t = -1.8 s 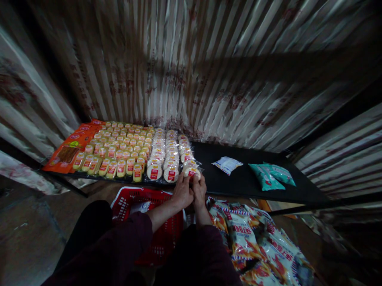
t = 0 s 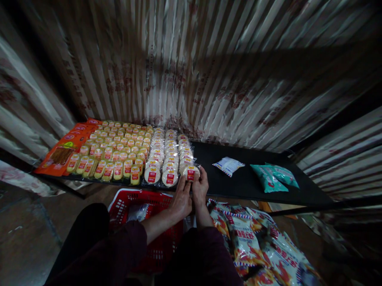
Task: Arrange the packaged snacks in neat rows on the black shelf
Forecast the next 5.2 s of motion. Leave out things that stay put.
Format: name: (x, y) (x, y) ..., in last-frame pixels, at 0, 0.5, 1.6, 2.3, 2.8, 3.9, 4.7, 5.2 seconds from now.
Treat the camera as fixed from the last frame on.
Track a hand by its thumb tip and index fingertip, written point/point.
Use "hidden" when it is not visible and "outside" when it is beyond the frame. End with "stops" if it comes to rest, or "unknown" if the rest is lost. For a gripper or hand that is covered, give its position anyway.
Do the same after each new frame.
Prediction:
left hand: (188, 199)/(192, 182) (173, 201)/(181, 187) (168, 187)/(168, 173) stops
right hand: (198, 173)/(200, 168) (195, 175)/(198, 170) (184, 173)/(192, 166) (183, 173)/(190, 165) (184, 173)/(192, 165) (183, 175)/(189, 167) (193, 168)/(199, 162) (192, 152)/(197, 149)

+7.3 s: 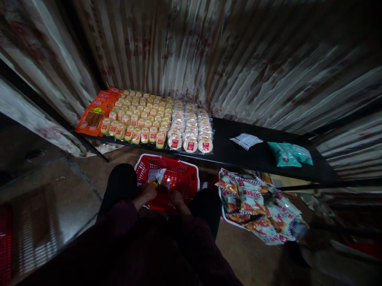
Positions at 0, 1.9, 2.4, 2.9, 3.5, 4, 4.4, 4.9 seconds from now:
small white snack bag: (156, 176) (155, 177) (157, 181) (160, 186) (167, 188) (163, 183) (166, 181) (170, 188)

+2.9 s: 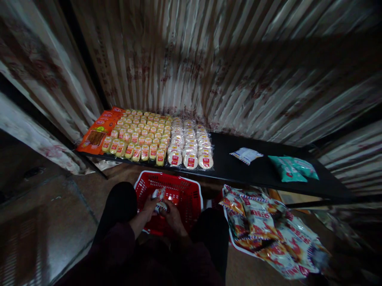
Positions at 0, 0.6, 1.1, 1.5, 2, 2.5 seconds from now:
small white snack bag: (160, 207) (168, 210) (163, 205) (166, 201) (170, 208) (170, 214)
left hand: (158, 197)/(156, 196) (159, 201)/(158, 195) (164, 217)/(163, 203) (165, 218)/(169, 206) (168, 227)/(173, 216) (165, 238)/(171, 229)
right hand: (160, 209)/(161, 200) (178, 205)/(174, 206) (168, 210)/(169, 204) (176, 208)/(175, 206) (185, 213)/(184, 211) (183, 214)/(181, 212)

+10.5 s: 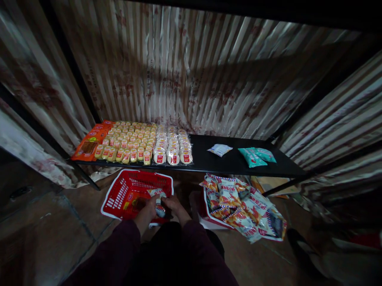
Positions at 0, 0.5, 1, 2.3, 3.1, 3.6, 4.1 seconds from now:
small white snack bag: hidden hidden (151, 185) (233, 194) hidden hidden hidden
large white and orange chip bag: (248, 226) (248, 226) (248, 226) (248, 226) (223, 241) (211, 264) (240, 220)
large white and orange chip bag: (229, 192) (229, 192) (229, 192) (229, 192) (229, 192) (229, 192) (233, 185)

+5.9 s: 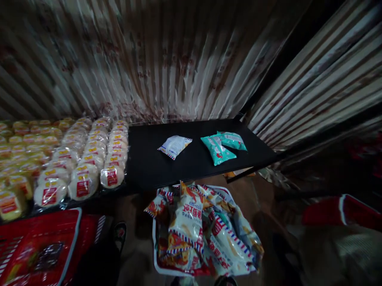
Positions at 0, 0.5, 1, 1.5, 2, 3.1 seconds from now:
large white and orange chip bag: (189, 216) (189, 216) (189, 216) (188, 218) (184, 219) (185, 228)

